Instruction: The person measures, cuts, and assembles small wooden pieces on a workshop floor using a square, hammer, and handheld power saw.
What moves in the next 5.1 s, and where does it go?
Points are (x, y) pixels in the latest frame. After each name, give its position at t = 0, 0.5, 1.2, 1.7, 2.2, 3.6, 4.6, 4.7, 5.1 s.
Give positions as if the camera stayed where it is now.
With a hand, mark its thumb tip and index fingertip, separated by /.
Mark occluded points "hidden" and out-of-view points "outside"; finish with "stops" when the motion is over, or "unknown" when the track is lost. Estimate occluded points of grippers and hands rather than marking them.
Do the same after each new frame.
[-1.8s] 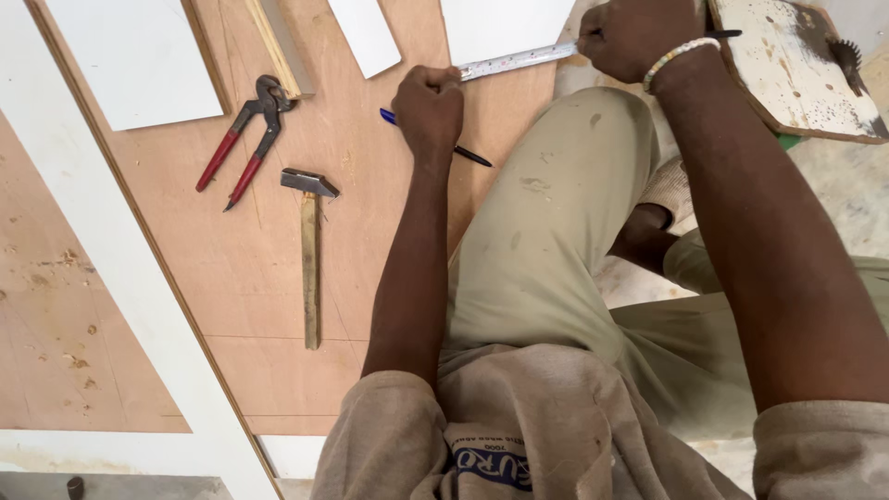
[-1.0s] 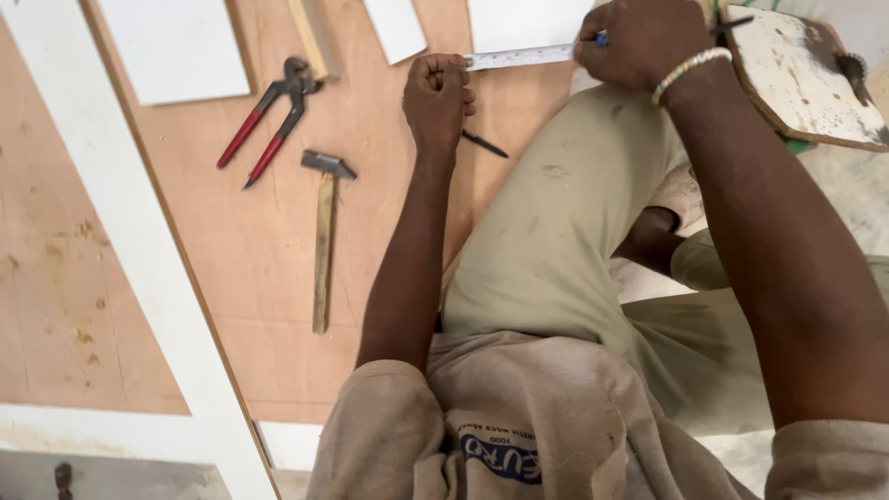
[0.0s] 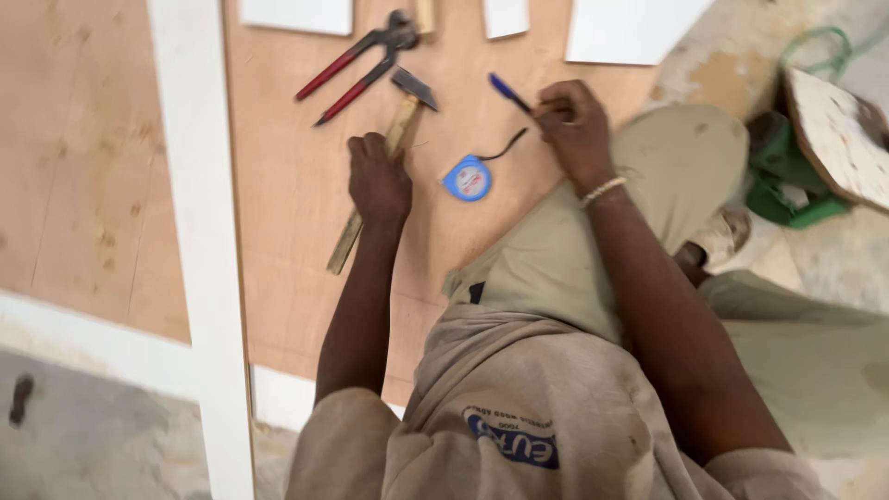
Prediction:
white angled board offcut: (628, 28) (643, 20) outside outside outside hidden hidden hidden hidden
metal try square: hidden hidden outside outside outside (646, 31) (656, 24) stops
small plywood panel: hidden hidden hidden hidden outside outside (664, 29) stops
right hand: (539, 113)/(544, 99) (650, 55)/(705, 44) outside outside (674, 19)/outside (644, 64)/(635, 73) (647, 70)/(652, 66) (651, 66)/(654, 57) (642, 64)/(645, 58)

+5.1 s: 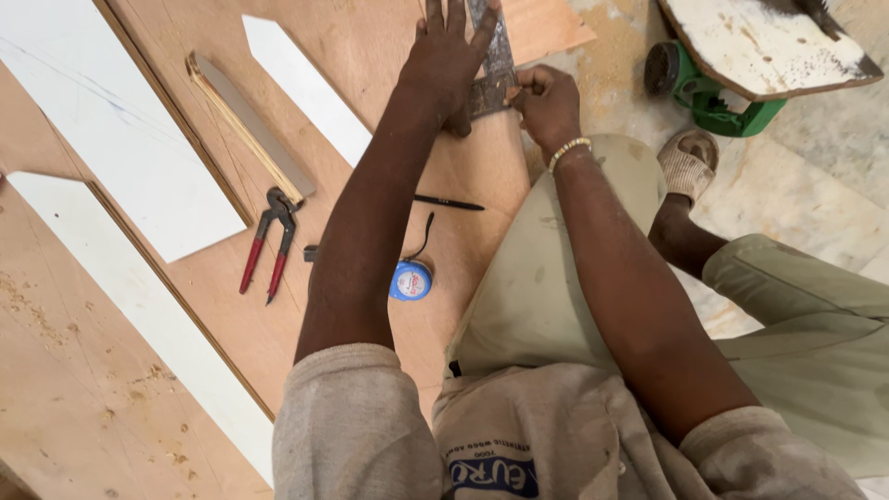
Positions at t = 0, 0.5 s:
right hand: (510, 94)/(510, 87) (651, 82)/(646, 65)

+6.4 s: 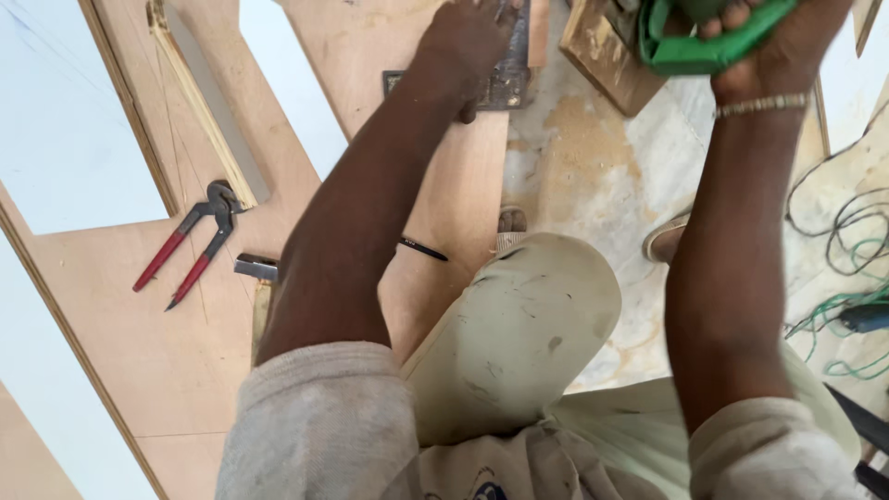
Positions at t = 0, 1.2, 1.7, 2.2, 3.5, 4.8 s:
metal try square: (511, 62) (579, 41) outside outside stops
small plywood panel: (486, 14) outside (574, 76) (411, 148) (354, 208) (382, 205)
left hand: (456, 116)/(510, 3) (472, 103)/(493, 40) (437, 28)/outside (387, 182)/(377, 152) (339, 287)/(273, 250) (250, 278)/(217, 268)

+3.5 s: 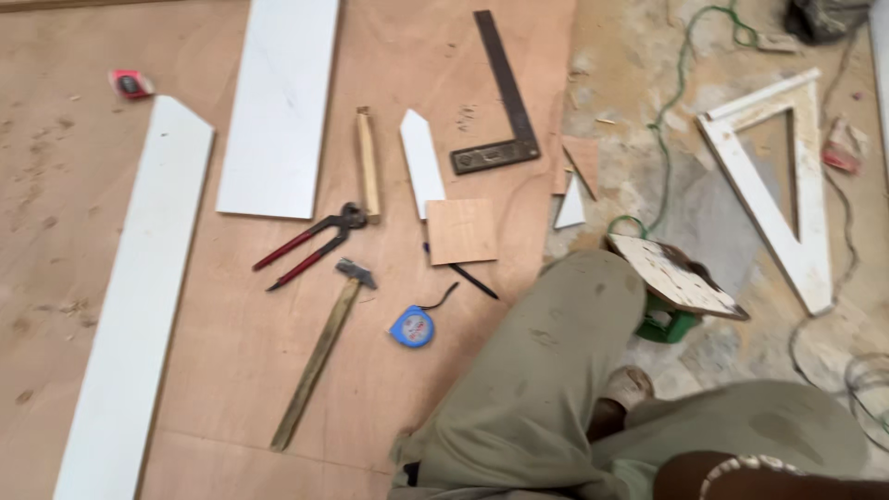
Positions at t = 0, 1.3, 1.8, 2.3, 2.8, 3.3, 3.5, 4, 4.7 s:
small plywood panel: (461, 231) (476, 231) (542, 199) (585, 167) (577, 174) (570, 173) (578, 168) (588, 160) (495, 158)
pointed white wooden slat: (421, 162) (421, 162) (455, 162) (501, 202) (508, 167) (530, 199) stops
pointed white wooden slat: (368, 164) (368, 164) (368, 164) (368, 164) (368, 164) (368, 164) (394, 144) (503, 145) (533, 152)
left hand: (434, 281)/(405, 253) (377, 277)/(364, 264) (463, 207)/(436, 173) (479, 220)/(500, 189) (491, 183)/(503, 164) (439, 172)/(399, 148) (405, 180)/(383, 161) (473, 166)/(484, 149) (442, 221)/(422, 189)
right hand: (617, 131)/(620, 109) (475, 243)/(484, 194) (548, 213)/(560, 206) (599, 186)/(588, 179) (594, 197)/(590, 190) (590, 194)/(584, 188) (596, 193)/(587, 184) (602, 189)/(594, 179) (518, 170)/(523, 164)

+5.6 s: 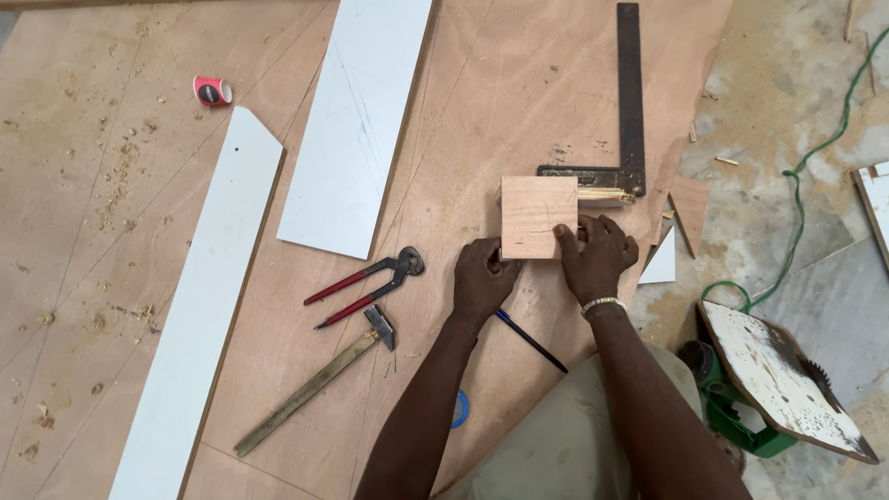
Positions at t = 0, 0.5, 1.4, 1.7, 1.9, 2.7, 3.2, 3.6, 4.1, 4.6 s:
small plywood panel: (539, 217) (545, 249) (545, 249) (545, 249) (545, 249) (545, 249) (545, 249) (545, 249) (539, 236) (534, 237)
wooden-handled hammer: (317, 379) (317, 379) (317, 379) (317, 379) (317, 379) (342, 457) (501, 447) (677, 315) (600, 253) (586, 251)
left hand: (521, 262)/(508, 245) (638, 480)/(637, 464) (391, 382)/(384, 372) (415, 382)/(411, 377) (418, 379)/(415, 374) (359, 387)/(357, 385) (456, 368)/(460, 362) (480, 301)/(478, 285) (511, 289)/(494, 253) (514, 284)/(505, 259)
right hand: (558, 229)/(577, 226) (553, 318)/(566, 301) (492, 367)/(489, 356) (448, 365)/(449, 356) (429, 379)/(437, 371) (433, 393)/(430, 389) (492, 376)/(478, 357) (621, 248)/(636, 233) (571, 256)/(586, 236) (569, 258)/(584, 248)

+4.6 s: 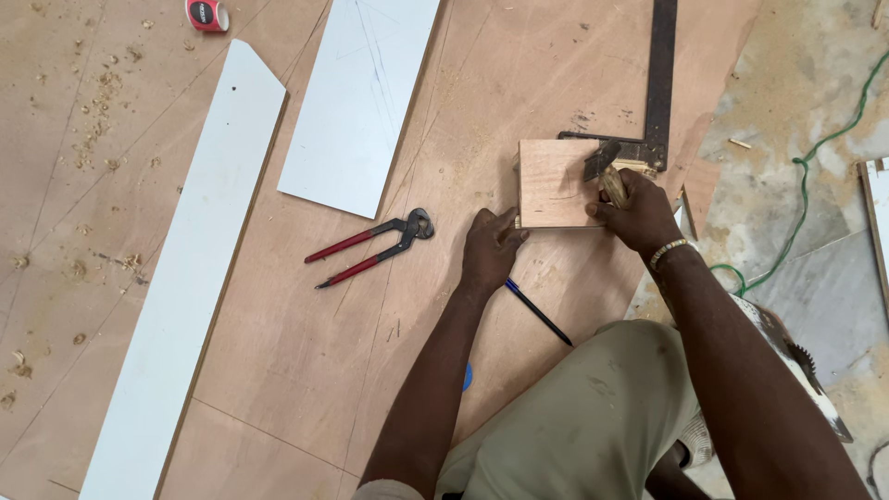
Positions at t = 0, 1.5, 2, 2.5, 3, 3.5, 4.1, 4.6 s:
small plywood panel: (560, 183) (553, 176) (556, 177) (560, 178) (561, 180) (569, 182) (569, 183) (575, 172)
wooden-handled hammer: (622, 203) (611, 202) (614, 200) (621, 206) (629, 208) (659, 204) stops
left hand: (525, 234)/(517, 207) (527, 230)/(517, 220) (526, 230)/(521, 233) (500, 341)/(514, 337) (517, 332)/(521, 323) (570, 253)/(553, 233) (562, 345)/(554, 327) (584, 214)/(594, 208)

